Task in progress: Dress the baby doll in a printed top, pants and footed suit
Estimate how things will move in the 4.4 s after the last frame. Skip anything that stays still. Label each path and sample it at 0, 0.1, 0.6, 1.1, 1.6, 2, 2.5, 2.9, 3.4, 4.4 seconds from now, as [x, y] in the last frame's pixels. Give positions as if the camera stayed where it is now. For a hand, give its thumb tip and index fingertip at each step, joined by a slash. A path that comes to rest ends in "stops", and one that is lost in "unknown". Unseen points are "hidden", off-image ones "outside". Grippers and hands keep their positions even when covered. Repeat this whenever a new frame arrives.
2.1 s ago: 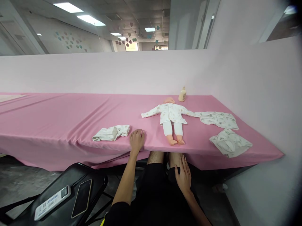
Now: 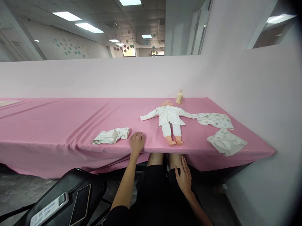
white printed baby pants: [111, 136] [111, 136] [111, 136] [109, 134] [111, 136] [134, 133] [182, 173] [179, 170] [186, 170] [189, 177]
left hand: [143, 134]/[142, 134] [142, 134]/[142, 133] [126, 137]/[123, 133] [124, 135]/[121, 130] [127, 133]/[126, 135] [129, 127]/[130, 131] [160, 148]/[162, 135] [168, 163]/[162, 164] [161, 152]/[155, 154] [191, 156]/[190, 152]
right hand: [176, 167]/[179, 159] [176, 167]/[179, 159] [176, 167]/[179, 159] [194, 157]/[194, 153] [193, 157]/[191, 154] [180, 155]/[179, 149] [183, 154]/[177, 162] [195, 157]/[198, 167] [210, 158]/[214, 170] [192, 164]/[197, 164]

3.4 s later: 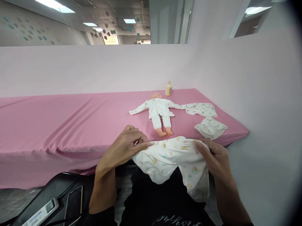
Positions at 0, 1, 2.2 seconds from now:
white printed baby pants: [175, 158] [175, 165] [178, 167]
left hand: [150, 144]/[144, 148] [178, 145]/[178, 142] [187, 147]/[184, 144]
right hand: [196, 145]/[200, 155] [180, 152]/[184, 152] [195, 155]/[195, 163]

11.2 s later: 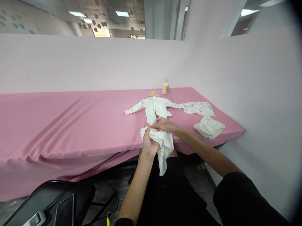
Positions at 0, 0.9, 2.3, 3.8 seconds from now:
white printed baby pants: [161, 143] [161, 148] [157, 143] [156, 135]
left hand: [150, 125]/[155, 122] [154, 125]/[156, 127] [157, 126]/[157, 125] [155, 133]/[155, 132]
right hand: [152, 127]/[154, 123] [157, 139]/[156, 134] [156, 130]/[158, 132] [155, 125]/[155, 125]

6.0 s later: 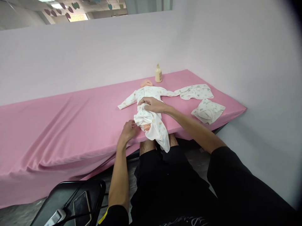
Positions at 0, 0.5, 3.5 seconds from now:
left hand: [138, 126]/[137, 123] [141, 110]/[139, 113] [152, 126]/[151, 127]
right hand: [146, 108]/[139, 107] [148, 111]/[146, 110] [184, 103]/[182, 107]

